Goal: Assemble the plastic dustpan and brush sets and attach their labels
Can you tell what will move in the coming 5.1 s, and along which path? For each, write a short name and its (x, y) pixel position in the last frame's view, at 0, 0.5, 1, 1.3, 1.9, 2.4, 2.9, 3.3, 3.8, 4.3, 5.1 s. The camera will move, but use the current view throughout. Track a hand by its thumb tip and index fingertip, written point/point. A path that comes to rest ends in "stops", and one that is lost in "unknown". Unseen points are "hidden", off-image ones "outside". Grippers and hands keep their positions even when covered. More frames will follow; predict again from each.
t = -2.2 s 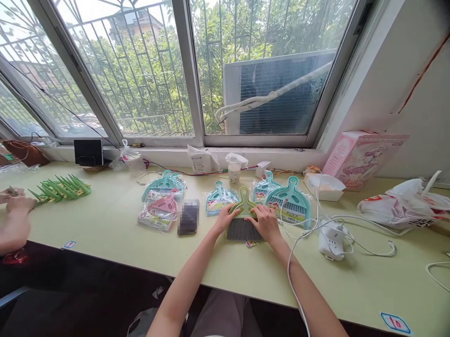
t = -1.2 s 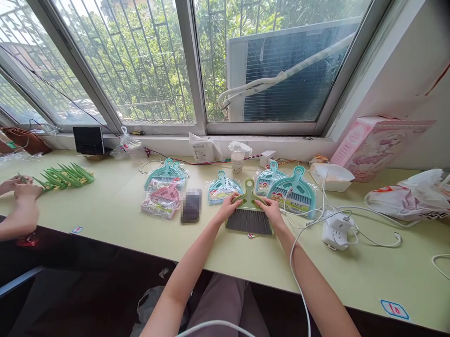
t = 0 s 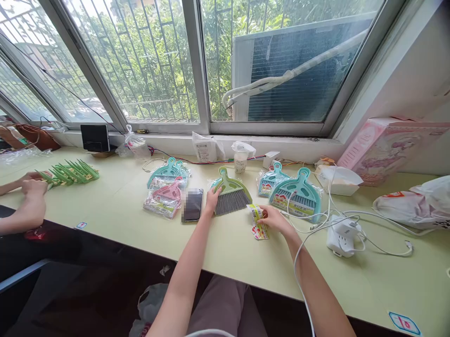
green dustpan and brush set: (230, 195) (245, 190) (245, 190) (248, 191) (252, 192) (252, 195) (241, 199) (240, 202) (252, 192) (248, 192) (263, 189)
colorful paper label: (258, 222) (251, 202) (249, 200) (251, 202) (258, 202) (257, 204) (250, 210) (247, 212) (258, 203) (256, 203) (268, 200)
clear plastic bag: (164, 199) (164, 199) (164, 199) (164, 199) (164, 198) (176, 199) (180, 194) (210, 185) (239, 184) (245, 184) (260, 182)
left hand: (222, 186)/(223, 185) (236, 192)/(233, 187) (243, 200)/(235, 188) (241, 198)/(237, 185) (179, 198)/(187, 196) (189, 197)/(188, 190) (189, 188)/(190, 185) (211, 184)/(213, 182) (244, 196)/(248, 194) (233, 180)/(238, 177) (249, 193)/(250, 192)
right hand: (257, 222)/(255, 211) (247, 204)/(251, 213) (251, 201)/(252, 203) (253, 202)/(253, 201) (257, 202)/(259, 201) (255, 203)/(259, 201) (250, 206)/(250, 204) (247, 207)/(246, 206) (255, 202)/(255, 200) (254, 202)/(256, 200) (269, 198)/(270, 194)

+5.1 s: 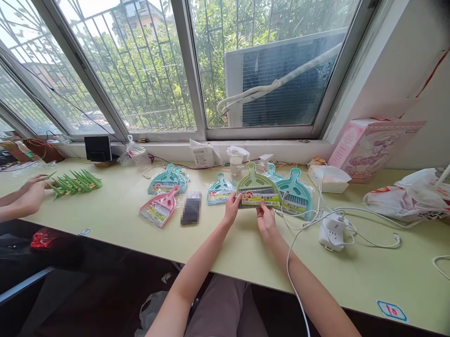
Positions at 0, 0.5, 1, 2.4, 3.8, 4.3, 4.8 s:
clear plastic bag: (250, 183) (242, 181) (246, 178) (254, 180) (252, 188) (251, 190) (252, 193)
left hand: (243, 193)/(244, 193) (234, 192)/(233, 192) (245, 196)/(236, 189) (245, 197)/(248, 204) (248, 202)/(238, 187) (249, 204)/(237, 189) (243, 203)/(248, 196)
right hand: (261, 197)/(263, 194) (252, 199)/(253, 198) (261, 195)/(262, 192) (259, 196)/(262, 195) (256, 201)/(261, 199) (254, 203)/(257, 201) (252, 204)/(256, 198)

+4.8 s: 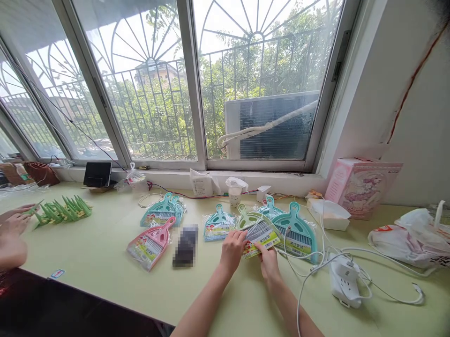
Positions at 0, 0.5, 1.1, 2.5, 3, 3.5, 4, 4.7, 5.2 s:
green dustpan and brush set: (255, 231) (250, 231) (254, 231) (242, 223) (237, 218) (248, 221) (249, 222) (247, 219) (253, 221)
colorful paper label: (262, 243) (257, 241) (264, 240) (246, 231) (243, 227) (251, 233) (252, 234) (251, 232) (256, 233)
clear plastic bag: (255, 231) (250, 232) (254, 231) (242, 225) (237, 220) (248, 223) (249, 224) (247, 222) (253, 224)
left hand: (244, 240)/(249, 232) (241, 239)/(248, 231) (246, 246)/(253, 239) (236, 231)/(220, 218) (233, 229)/(217, 216) (244, 239)/(240, 225) (246, 245)/(241, 225) (245, 242)/(239, 225) (258, 256)/(254, 233)
right hand: (254, 242)/(258, 235) (249, 243)/(250, 241) (252, 241)/(254, 239) (248, 238)/(247, 241) (255, 234)/(254, 233) (256, 236)/(257, 243) unknown

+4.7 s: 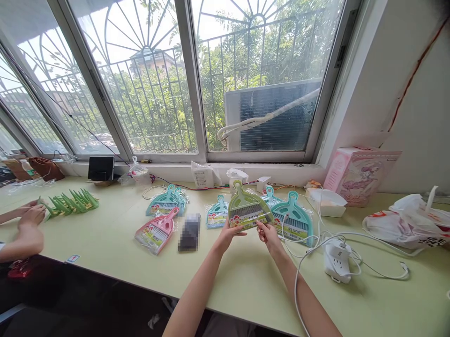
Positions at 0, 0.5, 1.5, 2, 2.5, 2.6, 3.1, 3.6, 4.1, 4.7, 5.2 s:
green dustpan and brush set: (247, 207) (252, 209) (247, 212) (245, 213) (235, 211) (237, 212) (240, 219) (243, 220) (244, 217) (247, 217) (252, 211)
colorful paper label: (250, 219) (256, 219) (251, 222) (249, 221) (238, 219) (239, 221) (242, 226) (244, 228) (245, 226) (247, 227) (250, 221)
clear plastic bag: (247, 210) (252, 212) (247, 215) (245, 215) (235, 215) (237, 217) (240, 223) (243, 224) (244, 220) (247, 220) (252, 213)
left hand: (245, 227)/(239, 213) (256, 239)/(253, 220) (246, 227)/(240, 214) (244, 231)/(239, 214) (232, 227)/(230, 215) (232, 227)/(230, 217) (234, 231)/(233, 221) unknown
right hand: (256, 220)/(261, 230) (261, 219)/(266, 224) (254, 223)/(259, 229) (253, 222)/(258, 229) (261, 223)/(254, 218) (260, 222)/(256, 222) (258, 224)/(255, 228) (261, 223)/(258, 224) (259, 222)/(258, 224) (261, 225)/(262, 222) (264, 222)/(266, 221)

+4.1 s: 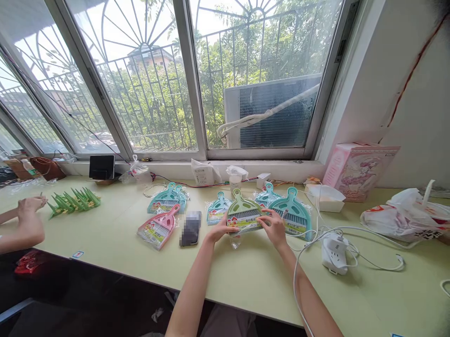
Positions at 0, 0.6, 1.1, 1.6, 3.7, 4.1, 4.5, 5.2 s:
green dustpan and brush set: (243, 213) (247, 213) (252, 207) (252, 208) (228, 204) (223, 209) stops
colorful paper label: (245, 222) (247, 223) (250, 217) (251, 217) (228, 213) (224, 216) stops
clear plastic bag: (243, 216) (247, 216) (252, 209) (252, 209) (228, 206) (223, 210) stops
left hand: (239, 230)/(235, 209) (240, 225)/(229, 203) (242, 218)/(244, 216) (240, 217)/(243, 215) (217, 212)/(215, 208) (212, 213)/(210, 212) (212, 213)/(207, 203) (230, 217)/(233, 212)
right hand: (258, 217)/(257, 220) (260, 220)/(261, 218) (263, 217)/(265, 217) (263, 217)/(265, 217) (257, 219)/(257, 213) (267, 220)/(262, 217) (271, 224)/(266, 213) (264, 222)/(262, 211)

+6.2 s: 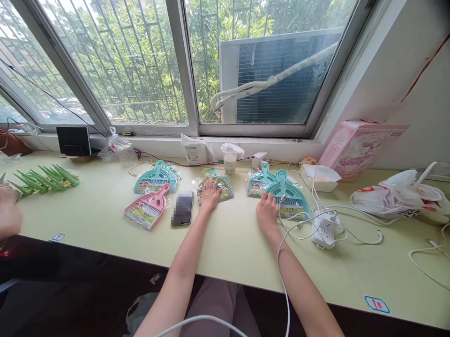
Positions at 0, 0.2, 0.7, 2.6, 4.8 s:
teal dustpan and brush set: (285, 195) (283, 195) (282, 197) (224, 184) (235, 197)
left hand: (221, 189)/(219, 180) (220, 188)/(219, 179) (243, 198)/(249, 198) (214, 185)/(217, 183) (154, 188)/(143, 182)
right hand: (263, 204)/(262, 191) (264, 202)/(262, 189) (262, 201)/(254, 197) (238, 209)/(237, 211) (249, 201)/(251, 203)

